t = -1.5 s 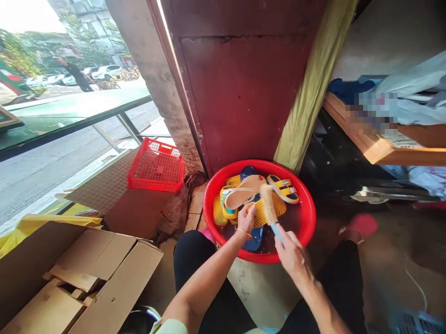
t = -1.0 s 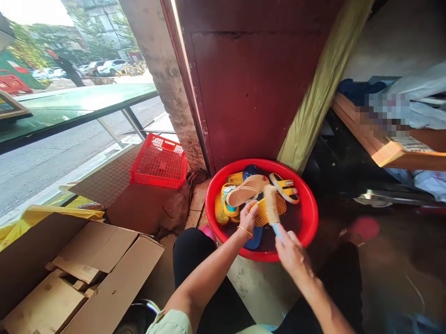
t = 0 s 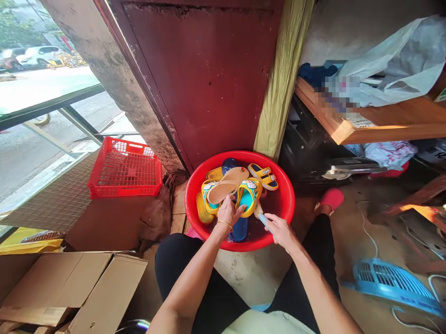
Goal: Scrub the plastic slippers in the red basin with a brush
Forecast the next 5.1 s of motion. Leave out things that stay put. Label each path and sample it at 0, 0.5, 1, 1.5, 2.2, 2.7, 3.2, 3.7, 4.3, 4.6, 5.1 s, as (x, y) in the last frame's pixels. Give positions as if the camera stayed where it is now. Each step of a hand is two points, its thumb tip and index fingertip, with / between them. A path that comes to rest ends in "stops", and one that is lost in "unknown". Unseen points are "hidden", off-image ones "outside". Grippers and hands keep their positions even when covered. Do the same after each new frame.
scrub brush with light blue handle: (261, 214) (266, 204) (256, 205) (254, 217) (248, 204) (271, 226) (272, 215) (255, 211) (253, 201) (255, 206) (259, 219)
yellow slipper with teal insole: (248, 196) (232, 200) (242, 199) (234, 202) (232, 197) (232, 197) (247, 205) (261, 212) stops
dark blue slide slipper: (240, 227) (240, 227) (240, 227) (240, 227) (240, 227) (240, 227) (240, 227) (236, 213) (228, 208) (226, 212) (227, 213)
left hand: (245, 207)/(235, 199) (236, 198)/(234, 194) (250, 212)/(247, 200) (246, 203)/(240, 194) (235, 195)/(231, 188) (233, 195)/(232, 189) unknown
right hand: (263, 217)/(262, 215) (276, 231)/(270, 219) (260, 214)/(255, 213) (261, 234)/(253, 222) (253, 221)/(249, 209) (287, 249)/(277, 237) (277, 237)/(273, 225) (267, 228)/(261, 219) (265, 219)/(259, 211) (269, 227)/(263, 217) (270, 243)/(264, 230)

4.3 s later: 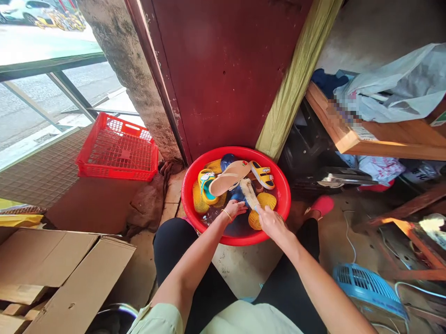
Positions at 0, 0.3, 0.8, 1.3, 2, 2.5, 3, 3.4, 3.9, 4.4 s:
scrub brush with light blue handle: (252, 199) (253, 204) (256, 217) (271, 203) (256, 205) (245, 214) (257, 207) (242, 227) (263, 212) (254, 213)
dark blue slide slipper: (238, 200) (240, 203) (242, 204) (243, 208) (244, 204) (248, 196) (258, 198) (251, 197) (247, 204) (243, 208)
left hand: (247, 202)/(241, 203) (250, 203)/(246, 205) (247, 197)/(240, 201) (236, 214)/(228, 210) (245, 206)/(244, 210) (237, 195)/(241, 198) (246, 204)/(248, 200) (237, 195)/(242, 199) (232, 211)/(237, 201) (235, 213)/(234, 204)
right hand: (262, 217)/(256, 210) (266, 226)/(260, 215) (264, 241)/(260, 228) (273, 220)/(271, 212) (258, 219)/(255, 213) (251, 236)/(248, 226) (258, 221)/(255, 215) (247, 247)/(241, 234) (273, 241)/(265, 227) (267, 236)/(260, 222)

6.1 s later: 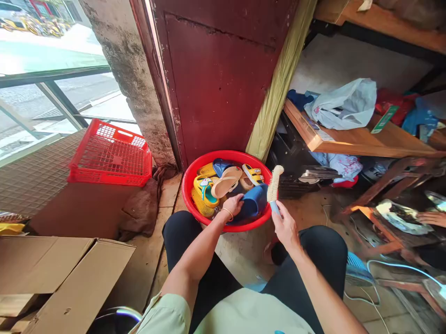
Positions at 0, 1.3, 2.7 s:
scrub brush with light blue handle: (274, 192) (244, 185) (240, 189)
dark blue slide slipper: (252, 203) (252, 191) (252, 191)
left hand: (242, 202)/(244, 196) (226, 192)/(225, 188) (231, 186)/(227, 186)
right hand: (272, 213)/(272, 202) (255, 199)/(249, 191) (246, 202)/(242, 197)

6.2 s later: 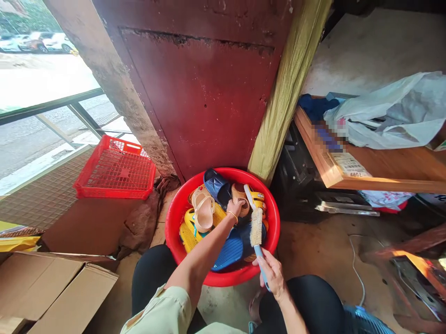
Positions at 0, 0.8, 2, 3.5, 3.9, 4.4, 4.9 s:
scrub brush with light blue handle: (257, 238) (225, 235) (254, 214) (246, 235) (247, 237) (239, 242) (230, 248)
beige flip-flop: (233, 204) (209, 226) (214, 237) hidden (222, 239) (212, 227) (211, 224)
right hand: (259, 257)/(255, 250) (231, 264)/(231, 245) (253, 235)/(253, 222) (247, 257)/(247, 242) (250, 260)/(250, 244) unknown

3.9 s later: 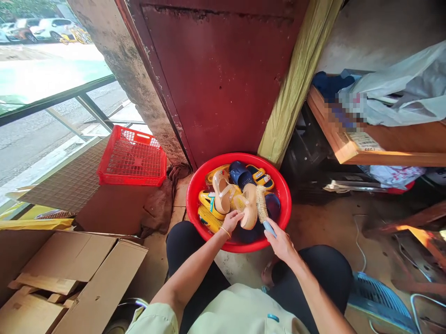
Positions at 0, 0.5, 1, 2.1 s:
scrub brush with light blue handle: (263, 212) (256, 216) (248, 221) hidden
beige flip-flop: (249, 206) (243, 199) stops
left hand: (245, 212)/(243, 217) (242, 207)/(239, 205) (241, 207)/(236, 201) (241, 207)/(237, 202)

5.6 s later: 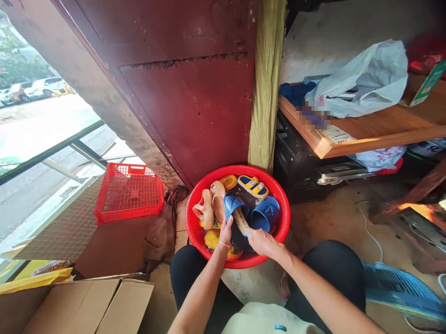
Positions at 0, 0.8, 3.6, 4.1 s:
scrub brush with light blue handle: (242, 223) (256, 207) (260, 187) (250, 196)
right hand: (252, 239)/(246, 236) (268, 226)/(263, 216) (268, 204)/(266, 196) (264, 214)/(260, 203)

